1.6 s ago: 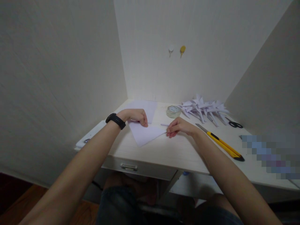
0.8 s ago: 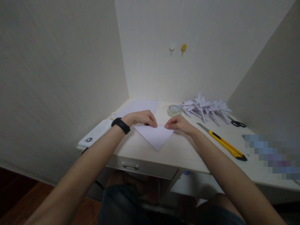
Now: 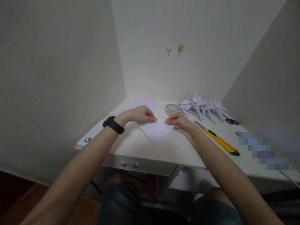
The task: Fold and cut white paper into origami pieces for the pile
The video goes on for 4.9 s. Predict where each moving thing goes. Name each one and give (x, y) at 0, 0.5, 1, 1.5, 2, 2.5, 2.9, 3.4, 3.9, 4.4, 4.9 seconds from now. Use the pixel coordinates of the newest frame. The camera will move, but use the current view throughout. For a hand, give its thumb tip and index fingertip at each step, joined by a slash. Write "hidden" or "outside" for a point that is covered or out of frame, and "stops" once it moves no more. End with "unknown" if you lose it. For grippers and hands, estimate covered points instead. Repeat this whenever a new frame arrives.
folded white paper triangle: (156, 131) (160, 137) (143, 132) (150, 131) (162, 127) (173, 125) (179, 118) (188, 116) (177, 122) (164, 132) (163, 132)
thin white paper stick: (164, 123) (164, 123) (164, 123) (169, 125) hidden hidden hidden (205, 159) stops
left hand: (154, 121)/(152, 123) (161, 129)/(160, 129) (143, 128)/(144, 126) (147, 136)/(148, 126) (164, 138)/(158, 123) (170, 139)/(167, 129) (174, 136)/(174, 135) (175, 139)/(176, 140) (168, 136)/(168, 130) (159, 126)/(159, 123) (159, 127)/(157, 125)
right hand: (166, 124)/(166, 123) (168, 129)/(168, 130) (178, 117)/(176, 118) (177, 125)/(176, 126) (178, 118)/(176, 120) (179, 124)/(180, 119) (182, 126)/(182, 123) (181, 126)/(183, 122) (176, 127)/(178, 125) (169, 134)/(170, 128) (172, 132)/(172, 128)

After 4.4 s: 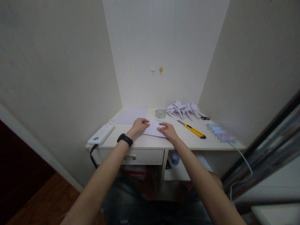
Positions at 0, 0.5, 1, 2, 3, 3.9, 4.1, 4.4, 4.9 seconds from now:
folded white paper triangle: (154, 129) (153, 129) (154, 127) (152, 127) (163, 133) (163, 134) stops
yellow utility knife: (195, 131) (195, 131) (195, 131) (195, 131) (195, 131) (184, 133) (183, 134) stops
left hand: (150, 125)/(149, 123) (150, 125)/(148, 124) (151, 125)/(149, 122) (148, 122)/(147, 120) (160, 136)/(157, 126) (160, 137)/(159, 127) (160, 137)/(159, 128) (163, 136)/(165, 131) (166, 137)/(165, 132)
right hand: (157, 129)/(158, 125) (159, 128)/(159, 126) (160, 127)/(160, 123) (158, 129)/(159, 126) (172, 133)/(171, 129) (185, 134)/(182, 131) (183, 136)/(179, 133) (183, 137)/(178, 134) (184, 139)/(178, 135)

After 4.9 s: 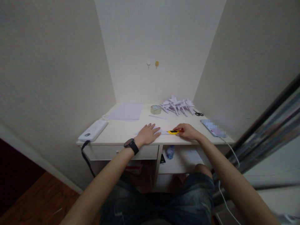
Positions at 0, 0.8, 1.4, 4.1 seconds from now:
yellow utility knife: (178, 132) (177, 133) (177, 134) (175, 137)
left hand: (160, 133)/(160, 128) (159, 132)/(158, 127) (163, 135)/(161, 128) (158, 135)/(162, 135)
right hand: (178, 134)/(172, 131) (173, 135)/(170, 132) (172, 136)/(170, 133) (170, 139)/(168, 139)

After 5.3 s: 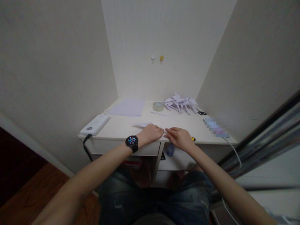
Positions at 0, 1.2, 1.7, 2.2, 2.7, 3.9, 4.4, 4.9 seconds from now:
yellow utility knife: (191, 138) (191, 138) (191, 138) (191, 138) (178, 131) (173, 131) (175, 132) (178, 130)
left hand: (160, 133)/(160, 133) (158, 132)/(158, 131) (151, 129)/(154, 122) (161, 129)/(163, 125) (162, 130)/(159, 122) unknown
right hand: (167, 135)/(165, 130) (169, 135)/(166, 132) (172, 133)/(169, 131) (167, 132)/(166, 131) (169, 133)/(166, 130) (170, 134)/(167, 132) (172, 136)/(169, 133) (173, 132)/(170, 130)

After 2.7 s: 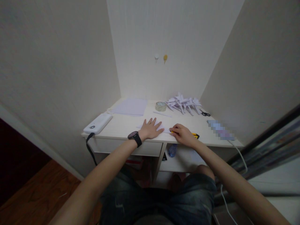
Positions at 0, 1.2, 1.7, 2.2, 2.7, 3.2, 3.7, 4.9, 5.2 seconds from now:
folded white paper triangle: (162, 129) hidden (162, 131) (156, 127) (156, 127) (154, 126) (153, 123) (162, 126) (163, 131)
yellow utility knife: (183, 133) (177, 132) (180, 134) (182, 131) (185, 131) (187, 131) (186, 131) (180, 127) (178, 129)
right hand: (172, 133)/(168, 131) (173, 135)/(169, 132) (175, 137)/(171, 134) (176, 133)/(173, 131) (178, 131)/(176, 129) (178, 131)/(176, 129) (178, 130)/(177, 129) (171, 126)/(170, 125) (171, 128)/(170, 127)

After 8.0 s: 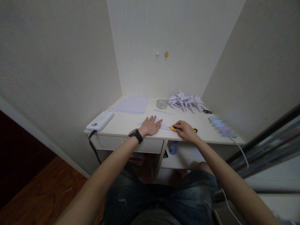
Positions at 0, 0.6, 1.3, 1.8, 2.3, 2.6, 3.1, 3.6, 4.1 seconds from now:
folded white paper triangle: (163, 126) (162, 126) (160, 123) (160, 121) (164, 123) (164, 126) (162, 124) (167, 119) (163, 121)
yellow utility knife: (180, 129) (177, 127) (188, 125) (195, 129) stops
left hand: (161, 125)/(162, 120) (160, 125)/(162, 120) (163, 126)/(156, 115) (164, 128)/(160, 111) (146, 112)/(146, 107) (152, 111)/(149, 109) (157, 116)/(155, 119) (151, 117)/(153, 118) (154, 124)/(151, 124)
right hand: (174, 129)/(171, 127) (174, 129)/(170, 128) (184, 125)/(183, 124) (163, 120)/(163, 115) (166, 117)/(166, 116) (174, 126)/(170, 127) (173, 126)/(170, 127) (176, 122)/(177, 124) (174, 124)/(175, 120)

